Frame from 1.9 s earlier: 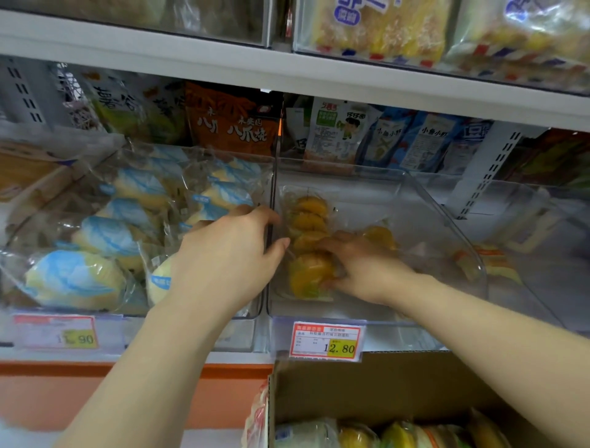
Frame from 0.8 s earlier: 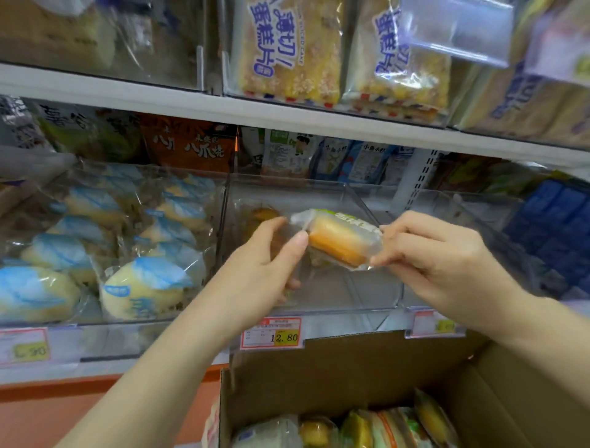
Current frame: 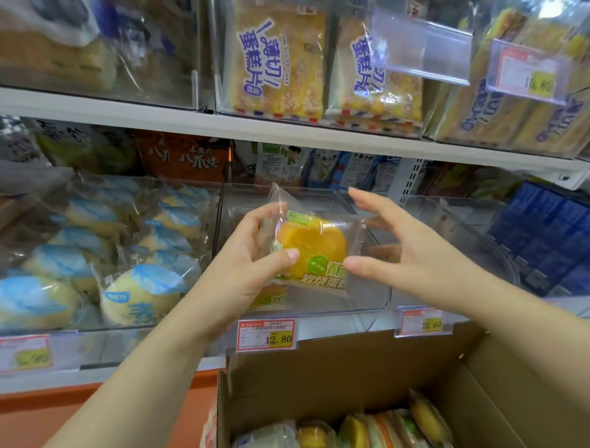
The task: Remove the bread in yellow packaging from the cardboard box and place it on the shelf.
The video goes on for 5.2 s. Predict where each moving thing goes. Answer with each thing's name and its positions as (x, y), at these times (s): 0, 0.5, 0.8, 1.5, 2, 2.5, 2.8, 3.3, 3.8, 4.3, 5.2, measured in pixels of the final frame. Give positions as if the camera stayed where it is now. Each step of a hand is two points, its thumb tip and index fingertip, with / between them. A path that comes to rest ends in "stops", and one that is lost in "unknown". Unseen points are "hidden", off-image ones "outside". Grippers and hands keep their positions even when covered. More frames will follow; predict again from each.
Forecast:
yellow bread in clear wrapper: (312, 248) (280, 299) (263, 310) stops
yellow bread in clear wrapper: (309, 248) (309, 248) (309, 248) (314, 253) (356, 251) (374, 234) (380, 224) (340, 210) (319, 212) (291, 218) (261, 201)
left hand: (299, 254)/(292, 204) (240, 255)/(243, 233) (238, 256)/(243, 240) (242, 252)/(245, 234) (339, 245)/(324, 183) (361, 246)/(356, 182) (371, 240)/(358, 185) (278, 240)/(282, 234) (269, 239)/(271, 228) (243, 212)/(255, 207) (231, 177)/(236, 173)
right hand: (346, 265)/(340, 190) (292, 304)/(281, 273) (275, 291)/(270, 270) (315, 271)/(307, 233) (373, 270)/(342, 233) (391, 249)/(396, 198) (375, 231)/(393, 197) (336, 218)/(352, 195) (318, 218)/(328, 196) (297, 219)/(303, 201) (276, 226)/(270, 220)

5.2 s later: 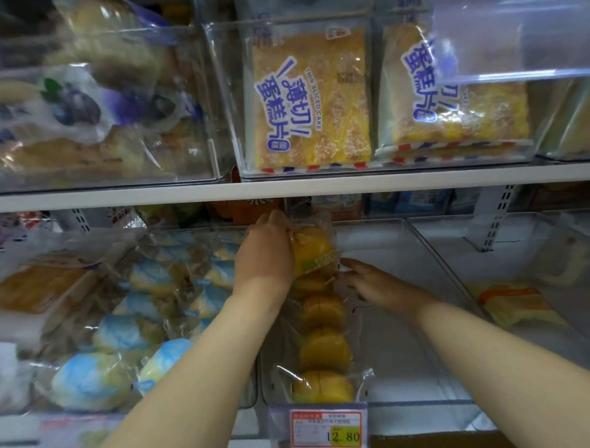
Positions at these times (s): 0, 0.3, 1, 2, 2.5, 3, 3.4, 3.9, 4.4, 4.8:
yellow bread in clear wrapper: (312, 249) (366, 243) (367, 275) stops
left hand: (276, 226)/(283, 220) (339, 226)/(345, 222) (369, 258)/(371, 250) (505, 390)/(512, 375) outside outside outside outside outside outside
right hand: (333, 273)/(326, 263) (408, 266)/(406, 237) (422, 263)/(406, 248) (572, 420)/(545, 405) outside outside outside outside outside outside

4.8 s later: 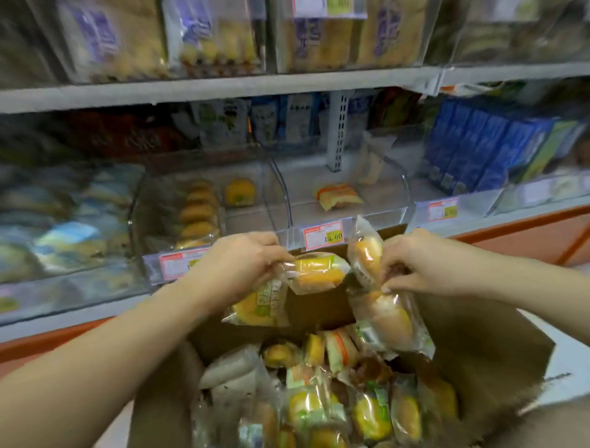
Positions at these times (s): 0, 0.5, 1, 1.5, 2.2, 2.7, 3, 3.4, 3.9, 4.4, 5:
yellow bread in clear wrapper: (316, 272) (185, 140) (175, 171) (193, 158) (250, 163) (251, 171) (245, 177) (253, 153) (254, 146) (264, 150) (284, 153)
yellow bread in clear wrapper: (257, 303) (173, 213) (176, 228) (178, 220) (180, 230) (184, 227) (180, 225) (233, 199) (240, 191) (253, 191) (268, 191)
yellow bread in clear wrapper: (367, 253) (239, 132) (247, 182) (237, 211) stops
yellow bread in clear wrapper: (391, 321) (239, 198) (263, 220) (236, 237) stops
left hand: (275, 275)/(287, 265) (157, 160)/(167, 154) (151, 183)/(149, 180) (172, 174)/(185, 166) (196, 213)/(186, 193) (187, 237)/(187, 199) (179, 232)/(172, 184) (219, 171)/(217, 185) (238, 155)/(232, 163) (268, 160)/(234, 145) (260, 184)/(256, 178)
right hand: (378, 290)/(380, 286) (241, 166)/(244, 166) (245, 194)/(254, 194) (202, 142)/(222, 136) (268, 178)/(276, 153) (271, 187)/(274, 157) (267, 193)/(270, 161) (273, 181)/(288, 142) (269, 169)/(284, 140) (262, 185)/(285, 167) (276, 211)/(294, 138)

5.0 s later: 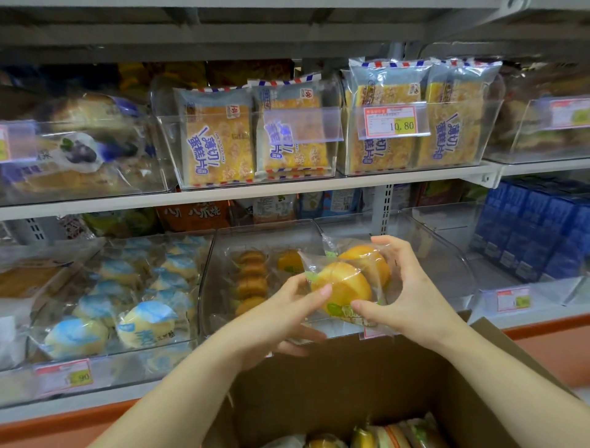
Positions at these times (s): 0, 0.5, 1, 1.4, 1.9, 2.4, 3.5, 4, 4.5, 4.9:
yellow bread in clear wrapper: (366, 264) (316, 303) (296, 302) (215, 253) (196, 229) (184, 231) (185, 235) (217, 235) (302, 250) (310, 254)
yellow bread in clear wrapper: (340, 288) (306, 339) (294, 335) (237, 273) (213, 250) (204, 246) (206, 248) (234, 254) (313, 270) (313, 274)
yellow bread in clear wrapper: (293, 289) (293, 289) (293, 289) (293, 289) (285, 285) (285, 260) (274, 265) (281, 264) hidden hidden
yellow bread in clear wrapper: (291, 317) (291, 317) (291, 317) (291, 317) (291, 317) (291, 317) (291, 317) (306, 292) (393, 251) (403, 262)
left hand: (338, 287)/(324, 270) (313, 369)/(309, 299) (307, 364)/(296, 288) (249, 276)/(207, 230) (236, 252)/(191, 209) (227, 248)/(185, 211) (228, 252)/(182, 215) (254, 262)/(210, 213) (323, 278)/(295, 240) (317, 283)/(297, 255)
right hand: (347, 309)/(366, 240) (314, 362)/(314, 281) (312, 351)/(301, 276) (295, 257)/(302, 249) (278, 284)/(284, 284) (302, 264)/(275, 229) (268, 276)/(264, 259) (293, 279)/(298, 264) (412, 248)/(421, 232) (421, 257)/(431, 243)

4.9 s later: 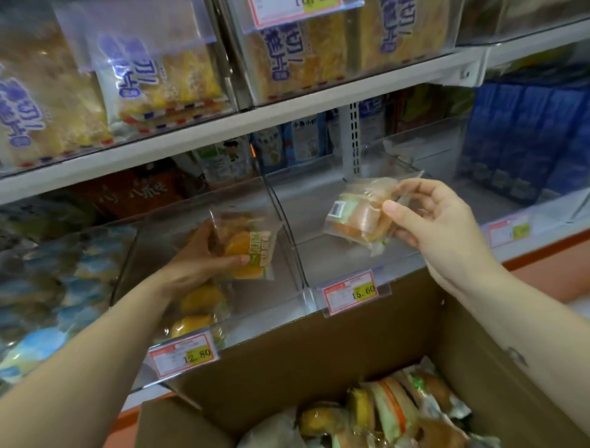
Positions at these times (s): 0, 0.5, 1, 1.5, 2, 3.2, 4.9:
yellow bread in clear wrapper: (238, 228) (250, 248) (257, 242) (248, 242) stops
yellow bread in clear wrapper: (248, 253) (250, 275) (263, 271) (250, 264) stops
yellow bread in clear wrapper: (363, 215) (363, 218) (355, 227) (334, 224) (309, 253) (265, 264) (258, 311)
left hand: (252, 265)/(237, 228) (254, 288)/(246, 229) (262, 273)/(268, 222) (348, 251)/(337, 181) (319, 263)/(306, 196) (255, 282)/(258, 227) outside/(361, 441)
right hand: (384, 204)/(396, 183) (387, 208)/(395, 190) (374, 218)/(383, 199) (370, 211)/(357, 194) (337, 251)/(330, 202) (320, 271)/(305, 234) outside/(415, 413)

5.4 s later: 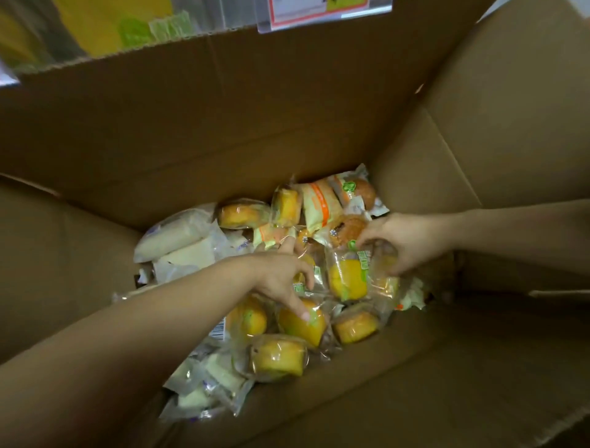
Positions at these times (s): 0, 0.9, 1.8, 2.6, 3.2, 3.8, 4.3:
yellow bread in clear wrapper: (303, 323) (303, 321) (259, 214) hidden hidden hidden outside
yellow bread in clear wrapper: (302, 277) (309, 265) (197, 125) hidden hidden outside outside
pair of wrapped yellow breads: (364, 278) (378, 290) (413, 153) outside outside outside outside
left hand: (310, 317)/(313, 288) (313, 284)/(317, 284) (176, 50)/(220, 47) unknown
right hand: (377, 280)/(351, 252) (414, 308)/(348, 273) (439, 126)/(430, 123) unknown

